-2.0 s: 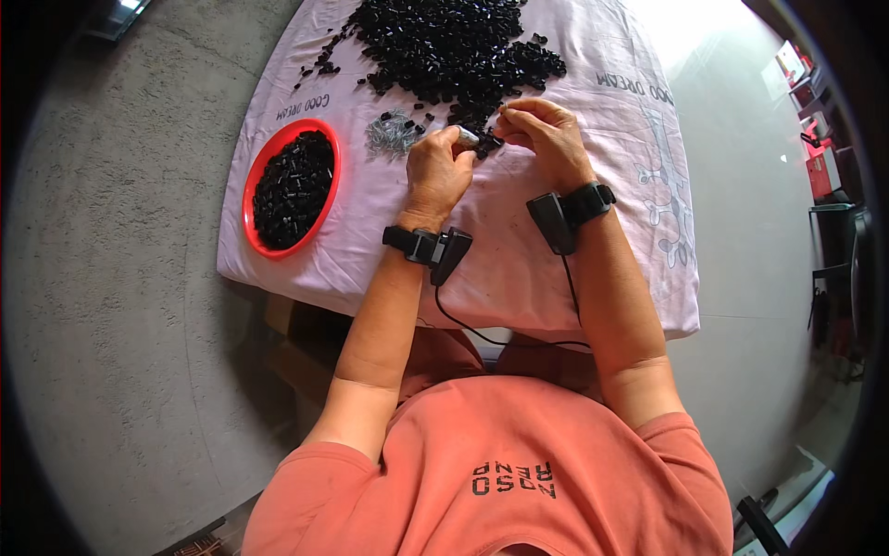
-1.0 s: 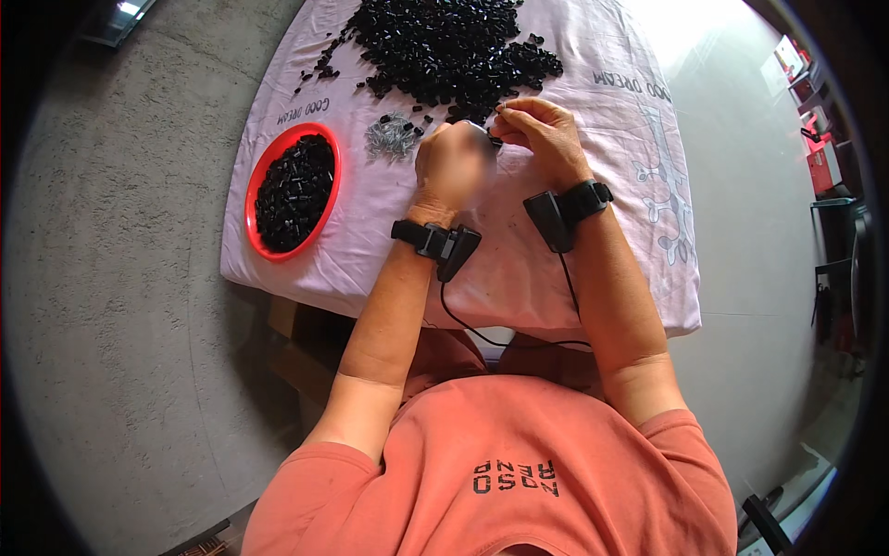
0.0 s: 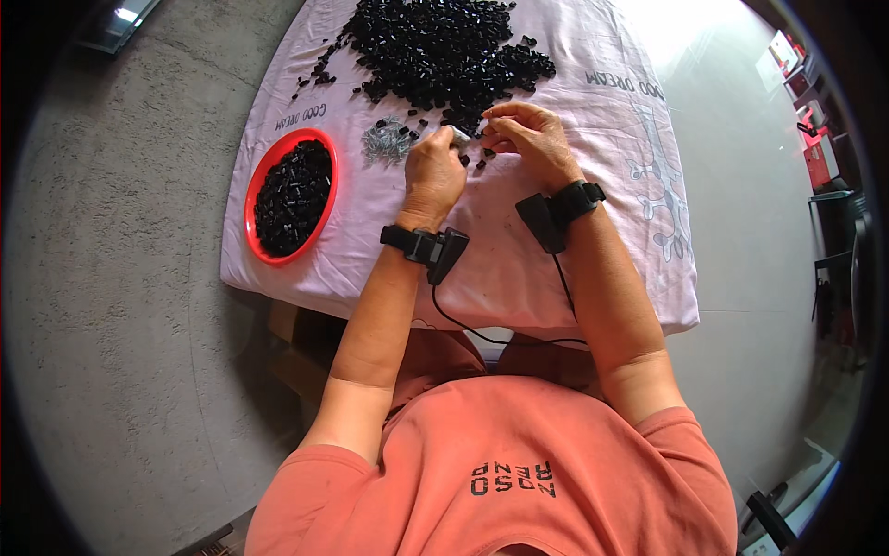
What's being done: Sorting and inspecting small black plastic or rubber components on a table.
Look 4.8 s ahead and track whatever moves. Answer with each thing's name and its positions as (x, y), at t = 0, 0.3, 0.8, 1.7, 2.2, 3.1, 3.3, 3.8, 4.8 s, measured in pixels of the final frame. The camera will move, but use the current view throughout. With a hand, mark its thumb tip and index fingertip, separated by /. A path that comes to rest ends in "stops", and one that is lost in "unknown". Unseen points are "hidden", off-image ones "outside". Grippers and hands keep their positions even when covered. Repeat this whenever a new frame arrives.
small black plastic piece: (482, 122) (483, 126) (473, 133) (467, 137) (464, 136) (463, 138) (463, 138) (465, 140) (466, 147)
left hand: (456, 145)/(456, 144) (464, 153)/(461, 149) (458, 125)/(459, 119) (460, 129)/(462, 132) (455, 129)/(457, 132) (456, 127)/(455, 126) (454, 127)/(453, 125) (459, 133)/(459, 128) (454, 143)/(453, 145)
right hand: (494, 119)/(485, 115) (494, 120)/(484, 119) (483, 131)/(474, 132) (474, 139)/(469, 142) (474, 139)/(467, 136) (467, 143)/(467, 136) (467, 143)/(468, 136) (469, 143)/(469, 137) (471, 149)/(467, 144)

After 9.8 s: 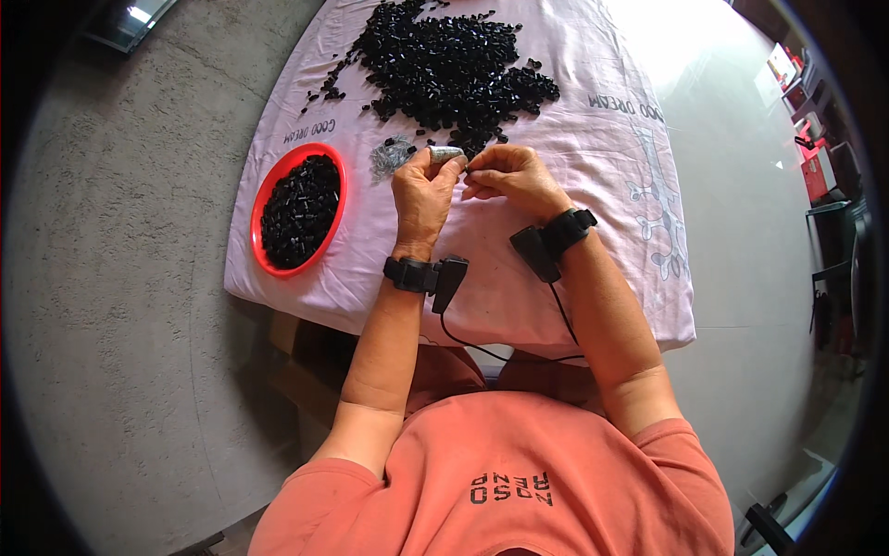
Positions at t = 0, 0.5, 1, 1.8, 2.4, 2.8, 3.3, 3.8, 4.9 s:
small black plastic piece: (467, 170) (466, 168) (468, 169) (468, 160) (469, 161) (470, 170) (470, 168) (466, 166) (433, 186)
left hand: (458, 161)/(458, 156) (458, 159)/(460, 156) (461, 159)/(462, 157) (469, 177)/(466, 156) (468, 175)/(462, 165) (474, 180)/(467, 174) (476, 179)/(465, 174) (474, 170)/(466, 168) (446, 189)/(433, 196)
right hand: (474, 172)/(469, 169) (475, 169)/(470, 166) (474, 169)/(472, 167) (476, 167)/(475, 155) (475, 165)/(475, 155) (476, 163)/(481, 160) (482, 156)/(480, 158) (482, 153)/(473, 148) (488, 150)/(480, 148)

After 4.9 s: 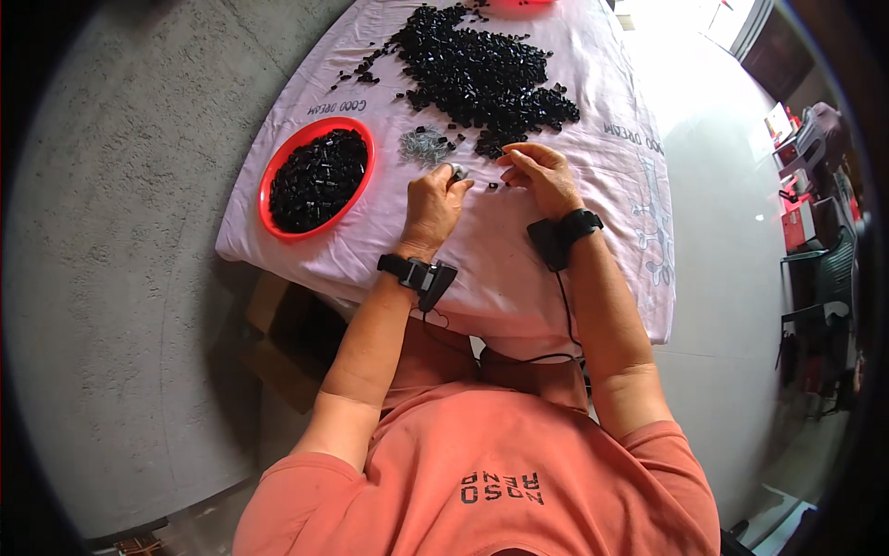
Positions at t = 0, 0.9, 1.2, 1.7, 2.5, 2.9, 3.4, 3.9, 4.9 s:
small black plastic piece: (457, 177) (443, 177) (440, 180) (437, 182) (438, 182) (445, 182) hidden hidden hidden
left hand: (469, 181)/(456, 185) (456, 181)/(448, 188) (456, 183)/(447, 189) (451, 187)/(446, 185) (451, 187)/(448, 183) (455, 191)/(452, 179) (342, 161)/(335, 153) (351, 164)/(345, 156) (438, 168)/(429, 168)
right hand: (513, 153)/(504, 150) (506, 169)/(503, 163) (532, 149)/(525, 143) (523, 156)/(518, 147) (539, 150)/(536, 144) (549, 148)/(546, 144) (545, 150)/(535, 140) stops

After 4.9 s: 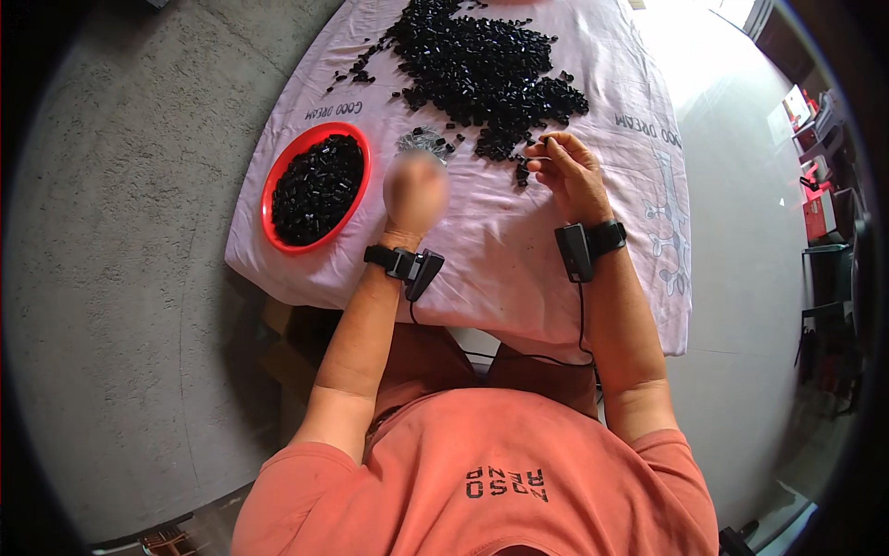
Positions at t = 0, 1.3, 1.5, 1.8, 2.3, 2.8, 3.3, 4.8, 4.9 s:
small black plastic piece: (543, 140) (547, 136) (545, 136) (538, 140) (534, 142) (533, 143) (531, 145) (526, 151) (526, 151)
left hand: (439, 170)/(430, 170) (439, 170)/(433, 171) (434, 169)/(427, 170) (440, 169)/(439, 168) (414, 165)/(418, 159) (405, 168)/(410, 164) (422, 179)/(428, 176) (420, 186)/(423, 183) (418, 187)/(421, 184)
right hand: (552, 142)/(541, 136) (551, 140)/(541, 136) (549, 139)/(537, 138) (543, 144)/(532, 144) (539, 146)/(530, 146) (538, 146)/(529, 146) (535, 151)/(527, 148) stops

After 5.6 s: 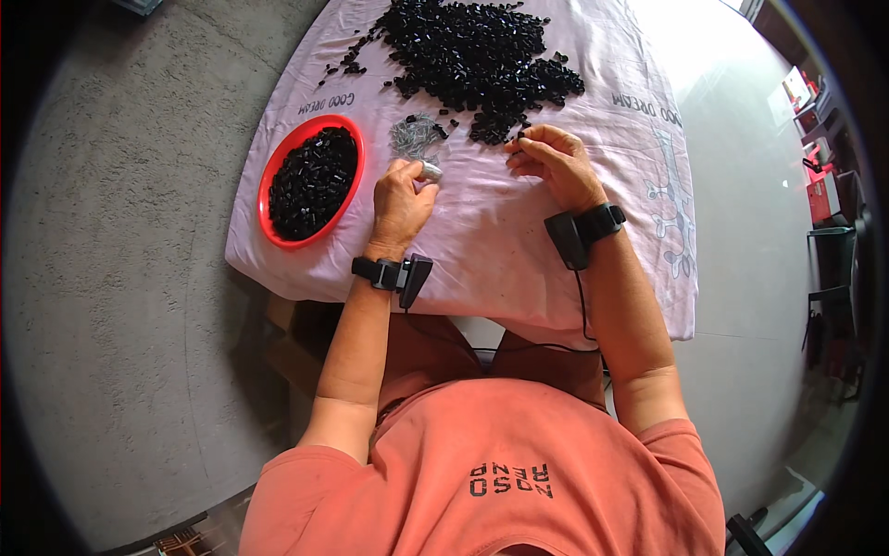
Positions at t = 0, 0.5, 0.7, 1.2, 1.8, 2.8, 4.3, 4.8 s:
small black plastic piece: (521, 135) (508, 146) (499, 158) (496, 161) (492, 164) (494, 157) (501, 147) (505, 143)
left hand: (428, 182)/(427, 171) (422, 186)/(421, 180) (424, 186)/(422, 180) (435, 165)/(439, 158) (485, 154)/(488, 151) (488, 151)/(488, 150) (495, 142)/(492, 140) (502, 138)/(499, 135)
right hand: (523, 139)/(517, 140) (512, 150)/(507, 153) (503, 161)/(498, 163) (499, 164)/(495, 166) (496, 168)/(489, 166) (500, 158)/(492, 163) (510, 149)/(499, 146) (513, 146)/(503, 144)

